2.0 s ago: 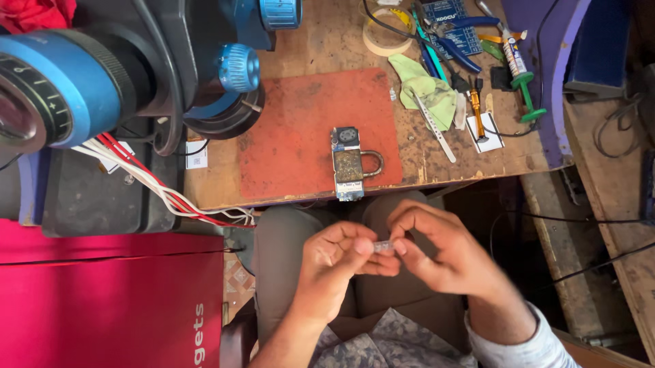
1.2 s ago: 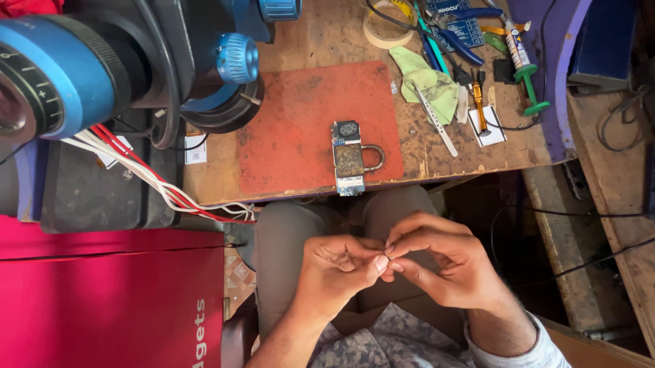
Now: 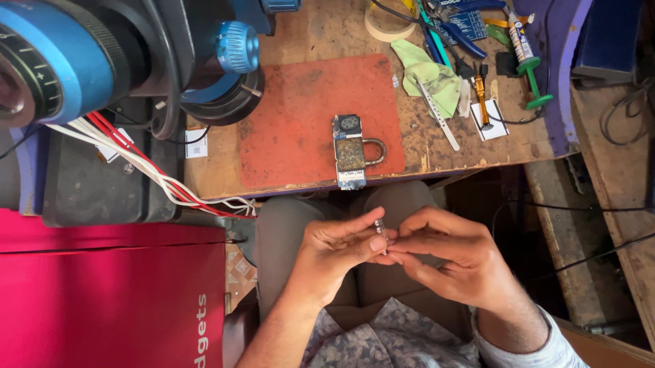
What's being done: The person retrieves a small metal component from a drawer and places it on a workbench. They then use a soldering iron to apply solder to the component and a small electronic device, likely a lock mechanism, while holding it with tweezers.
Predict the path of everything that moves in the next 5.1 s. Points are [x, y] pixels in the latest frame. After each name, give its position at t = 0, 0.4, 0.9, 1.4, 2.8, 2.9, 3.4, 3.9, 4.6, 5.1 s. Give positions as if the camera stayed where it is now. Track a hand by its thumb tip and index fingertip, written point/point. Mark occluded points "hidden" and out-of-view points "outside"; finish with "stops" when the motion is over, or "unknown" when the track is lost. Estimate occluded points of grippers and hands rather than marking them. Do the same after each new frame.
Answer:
clear strip of small components: [381, 234] [382, 233] [385, 230] [390, 230] [347, 213] [344, 215] [348, 227] [355, 229] [370, 227] [408, 230]
tiny silver metal component: hidden hidden hidden hidden [438, 177] [434, 151] [393, 145] stops
left hand: [376, 243]/[382, 212] [377, 238]/[383, 212] [381, 234]/[384, 207] [386, 240]/[388, 209] [352, 220]/[339, 205] [348, 221]/[340, 203] [353, 229]/[347, 216] [355, 230]/[348, 216] [360, 234]/[358, 225] [321, 208]/[314, 194]
right hand: [405, 262]/[394, 244] [403, 255]/[399, 242] [397, 250]/[404, 239] [399, 246]/[409, 239] [481, 147]/[438, 141] [473, 118]/[431, 111] [459, 97]/[406, 91] [501, 102]/[466, 92] [386, 233]/[383, 217] [421, 236]/[422, 228]

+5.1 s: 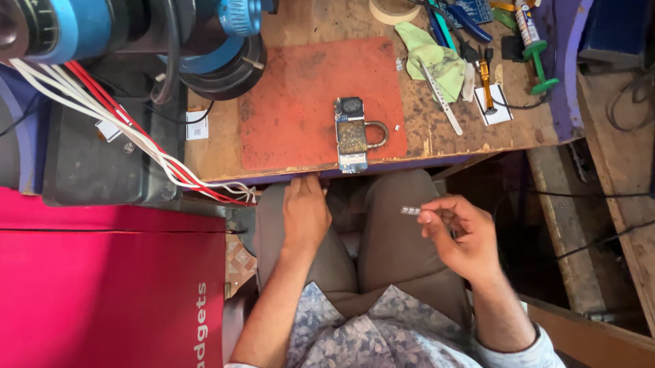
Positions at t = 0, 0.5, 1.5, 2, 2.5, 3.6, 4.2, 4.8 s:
clear strip of small components: [412, 212] [443, 221] hidden hidden [416, 231] hidden hidden hidden
wooden drawer: hidden [317, 221] [323, 219] [323, 219] [323, 219] [323, 219] [323, 219] [344, 183]
translucent plastic parts box: hidden [374, 193] [371, 189] [371, 187] [385, 185] [367, 190] [372, 197] hidden
left hand: [324, 192]/[317, 177] [328, 281]/[328, 261] [324, 213]/[325, 198] [309, 223]/[321, 203] [319, 212]/[316, 200] [309, 222]/[312, 207] [290, 294]/[271, 309] [272, 201]/[278, 198]
right hand: [425, 218]/[426, 210] [461, 226]/[450, 220] [427, 195]/[433, 192] [428, 202]/[434, 194] [431, 232]/[423, 222] [417, 222]/[428, 207] [421, 293]/[440, 294] [400, 188]/[409, 193]

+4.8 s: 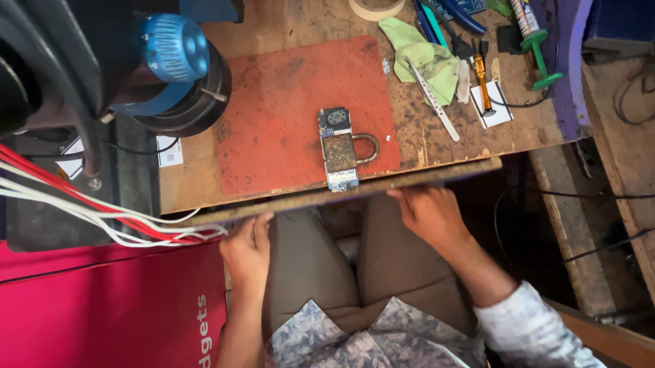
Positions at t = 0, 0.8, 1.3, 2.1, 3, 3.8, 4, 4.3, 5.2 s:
metal tweezers: [435, 103] [432, 97] [437, 114] [483, 158] [470, 150] [376, 111] [361, 101] [363, 101] [361, 113]
bundle of red and white cables: [102, 212] [102, 212] [102, 212] [83, 203] [118, 217] stops
left hand: [260, 217]/[266, 213] [264, 220]/[259, 229] [275, 217]/[263, 236] [197, 210]/[189, 209] [189, 251]/[172, 268] [385, 121]/[368, 111] [380, 111]/[360, 107] [379, 111]/[359, 106] [380, 116]/[363, 116]
right hand: [394, 194]/[405, 197] [443, 128]/[458, 127] [445, 132]/[462, 123] [507, 163]/[522, 150] [456, 139]/[463, 136] [408, 100]/[412, 73] [401, 132]/[402, 118] [395, 146]/[393, 134] [429, 132]/[417, 128]

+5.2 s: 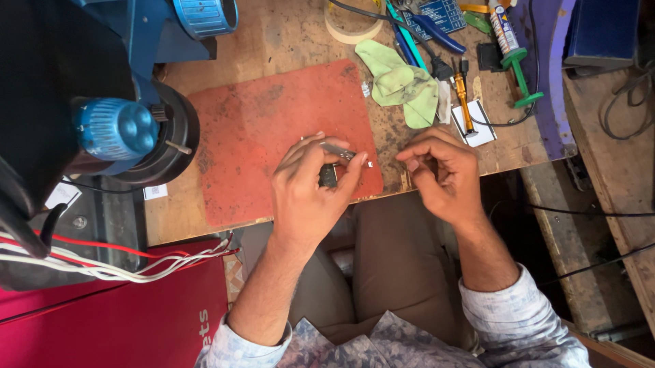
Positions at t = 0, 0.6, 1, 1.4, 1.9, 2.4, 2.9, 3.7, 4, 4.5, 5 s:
metal tweezers: [339, 152] [346, 160] [344, 161] [336, 166] [335, 166] [334, 166] [335, 168] stops
syringe with green plunger: [511, 51] [511, 51] [511, 51] [511, 51] [505, 52] [487, 83] [467, 103] [451, 158] stops
left hand: [359, 154]/[340, 156] [365, 169]/[355, 159] [362, 169]/[349, 164] [360, 171]/[345, 166] [356, 171]/[341, 166] [355, 172]/[340, 164] [355, 172]/[340, 165] [358, 180]/[344, 169] stops
right hand: [416, 160]/[402, 157] [414, 160]/[402, 158] [433, 155]/[420, 149] [524, 85]/[513, 58] [519, 68]/[517, 52] [479, 80]/[504, 63] [494, 117]/[457, 106] [565, 135]/[459, 156] [562, 134]/[457, 160] [559, 142]/[454, 162] [560, 144]/[455, 164]

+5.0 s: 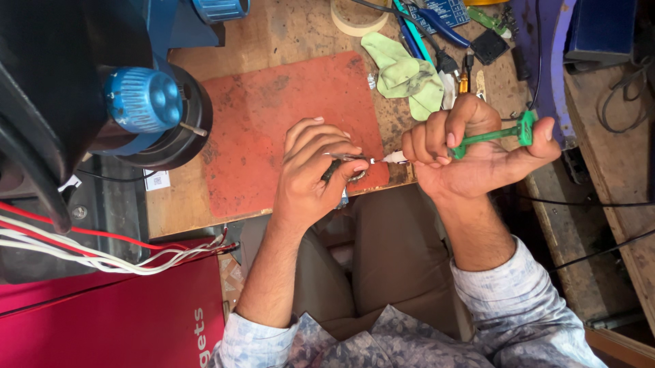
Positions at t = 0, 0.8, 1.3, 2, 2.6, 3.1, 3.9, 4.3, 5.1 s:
syringe with green plunger: [456, 146] [456, 147] [452, 149] [456, 153] [499, 42] [508, 54] stops
black soldering iron: hidden hidden hidden hidden hidden hidden outside [626, 222] [624, 221]
right hand: [564, 129]/[461, 149] [562, 132]/[459, 152] [557, 133]/[453, 155] [568, 144]/[459, 157] [501, 99]/[493, 67] [629, 119]/[640, 101] [636, 172]/[650, 163] [600, 180]/[598, 178] [590, 181]/[593, 174]

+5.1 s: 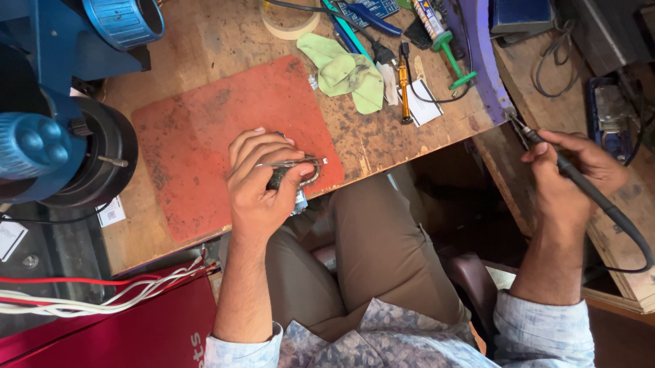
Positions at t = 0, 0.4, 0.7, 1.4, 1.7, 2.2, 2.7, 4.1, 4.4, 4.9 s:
black soldering iron: [576, 177] [578, 181] [577, 182] [577, 185] [580, 188] [430, 190] [418, 189] stops
right hand: [539, 143]/[540, 136] [546, 143]/[549, 142] [544, 144]/[546, 141] [540, 146]/[546, 142] [549, 141]/[553, 143] [368, 175]/[367, 164] [357, 176]/[356, 165] [355, 178]/[352, 168] [355, 179]/[352, 167] [360, 177]/[358, 167]

